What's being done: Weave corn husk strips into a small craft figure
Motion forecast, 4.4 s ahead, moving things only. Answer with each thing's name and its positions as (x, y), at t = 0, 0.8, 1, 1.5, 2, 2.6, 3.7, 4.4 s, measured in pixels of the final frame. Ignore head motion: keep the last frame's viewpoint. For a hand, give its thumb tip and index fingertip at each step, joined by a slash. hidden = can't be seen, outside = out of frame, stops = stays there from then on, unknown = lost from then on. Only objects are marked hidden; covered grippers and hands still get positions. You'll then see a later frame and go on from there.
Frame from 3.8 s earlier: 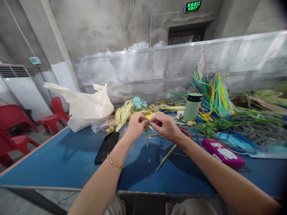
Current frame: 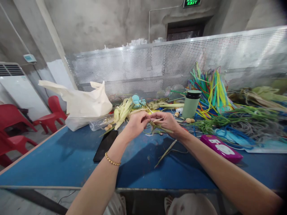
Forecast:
small woven corn husk figure: (153, 123) (151, 123) (151, 123) (151, 122) (150, 121) (148, 121) (147, 123) (147, 123)
left hand: (149, 120)/(150, 122) (149, 118)/(152, 120) (149, 118)/(152, 120) (148, 119)/(150, 120) (147, 118)/(151, 119) (143, 118)/(147, 120) (146, 119)/(144, 122) (148, 117)/(149, 123)
right hand: (148, 121)/(149, 121) (150, 122)/(152, 122) (151, 120)/(153, 120) (150, 121)/(149, 118) (150, 119)/(152, 121) (156, 120)/(157, 120) (154, 120)/(153, 122) (154, 121)/(152, 123)

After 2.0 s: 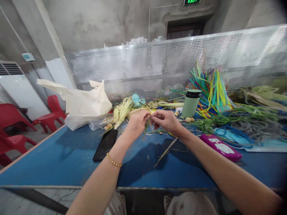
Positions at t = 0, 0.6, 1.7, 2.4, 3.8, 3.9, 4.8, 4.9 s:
left hand: (147, 117)/(151, 118) (143, 117)/(147, 119) (145, 118)/(144, 122) (148, 117)/(149, 122) (149, 121)/(147, 122) (149, 121)/(147, 122) (147, 119)/(147, 115) (148, 120)/(148, 116)
right hand: (149, 119)/(151, 121) (156, 120)/(156, 120) (154, 119)/(153, 121) (153, 120)/(152, 122) (151, 120)/(148, 121) (151, 120)/(149, 122) (148, 117)/(152, 119) (147, 117)/(151, 121)

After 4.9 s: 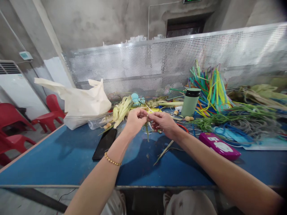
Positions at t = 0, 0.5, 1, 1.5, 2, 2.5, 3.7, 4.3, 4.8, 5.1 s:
small woven corn husk figure: (147, 121) (149, 121) (149, 121) (152, 122) (150, 121) (151, 120) (151, 119) (152, 119) (149, 114) (149, 116)
left hand: (147, 119)/(148, 115) (148, 119)/(148, 114) (145, 117)/(149, 113) (147, 117)/(151, 114) (145, 116)/(151, 114) (144, 114)/(147, 111) (146, 117)/(148, 120) (146, 118)/(147, 121) (145, 116)/(146, 119) (145, 117)/(145, 120)
right hand: (147, 115)/(150, 120) (148, 116)/(152, 121) (148, 116)/(153, 122) (148, 117)/(147, 118) (149, 118)/(150, 118) (149, 115)/(152, 117) (154, 115)/(154, 115) (156, 115)/(157, 116) (154, 108)/(151, 115) (148, 119)/(149, 120)

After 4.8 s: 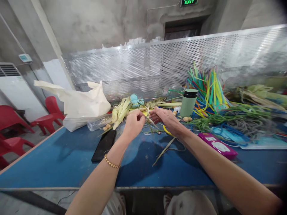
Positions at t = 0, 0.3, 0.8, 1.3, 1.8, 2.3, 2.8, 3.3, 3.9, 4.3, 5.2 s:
left hand: (143, 118)/(145, 120) (144, 118)/(144, 121) (145, 120)/(146, 122) (151, 121)/(149, 123) (148, 119)/(148, 119) (147, 120)/(147, 121) (147, 121)/(148, 121) (152, 116)/(150, 118) (149, 117)/(149, 122) (152, 117)/(152, 114) (145, 117)/(145, 115)
right hand: (152, 109)/(150, 116) (146, 120)/(148, 121) (150, 119)/(151, 122) (150, 119)/(151, 123) (148, 121)/(150, 121) (150, 122)/(152, 122) (151, 123)/(153, 123) (151, 121)/(153, 121) (150, 123)/(152, 123) (152, 119)/(153, 120) (170, 128)/(170, 125)

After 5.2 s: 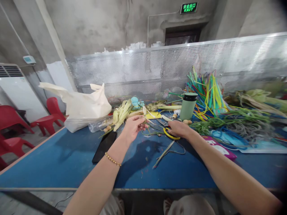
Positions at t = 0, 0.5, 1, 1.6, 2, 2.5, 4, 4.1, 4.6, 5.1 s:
small woven corn husk figure: (145, 118) (146, 117) (142, 117) (139, 117) (139, 117) (139, 117) (140, 118) (140, 118) (140, 116) (138, 116)
scissors with yellow and red handles: (167, 129) (171, 127) (166, 117) (157, 126) (157, 124) (156, 124) (156, 125) (156, 125) (159, 119) (156, 122)
left hand: (146, 119)/(145, 118) (146, 118)/(146, 118) (144, 116)/(143, 117) (140, 115)/(139, 115) (141, 115)/(139, 117) (140, 118)/(140, 117) (142, 117)/(141, 117) (142, 116)/(141, 116) (141, 115)/(140, 116) (139, 114)/(139, 115)
right hand: (169, 130)/(169, 128) (168, 126)/(171, 129) (162, 124)/(163, 120) (154, 127)/(155, 122) (155, 126)/(155, 121) (154, 126)/(154, 122) (153, 128)/(150, 120) (153, 127)/(150, 120) (156, 122)/(154, 115) (158, 125)/(153, 116)

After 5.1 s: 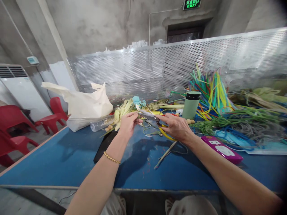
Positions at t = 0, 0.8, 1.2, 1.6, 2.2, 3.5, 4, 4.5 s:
small woven corn husk figure: (139, 115) (141, 116) (140, 116) (140, 116) (140, 116) (145, 118) stops
scissors with yellow and red handles: (158, 122) (157, 122) (158, 121) (157, 121) (157, 122) (163, 125) stops
left hand: (141, 113)/(140, 114) (143, 115)/(143, 116) (142, 115)/(142, 115) (142, 116)/(142, 115) (141, 115)/(141, 114) (146, 118)/(146, 117) stops
right hand: (160, 125)/(155, 116) (159, 125)/(155, 117) (159, 125)/(155, 116) (160, 125)/(156, 115) (160, 124)/(156, 116) (158, 131)/(152, 123) stops

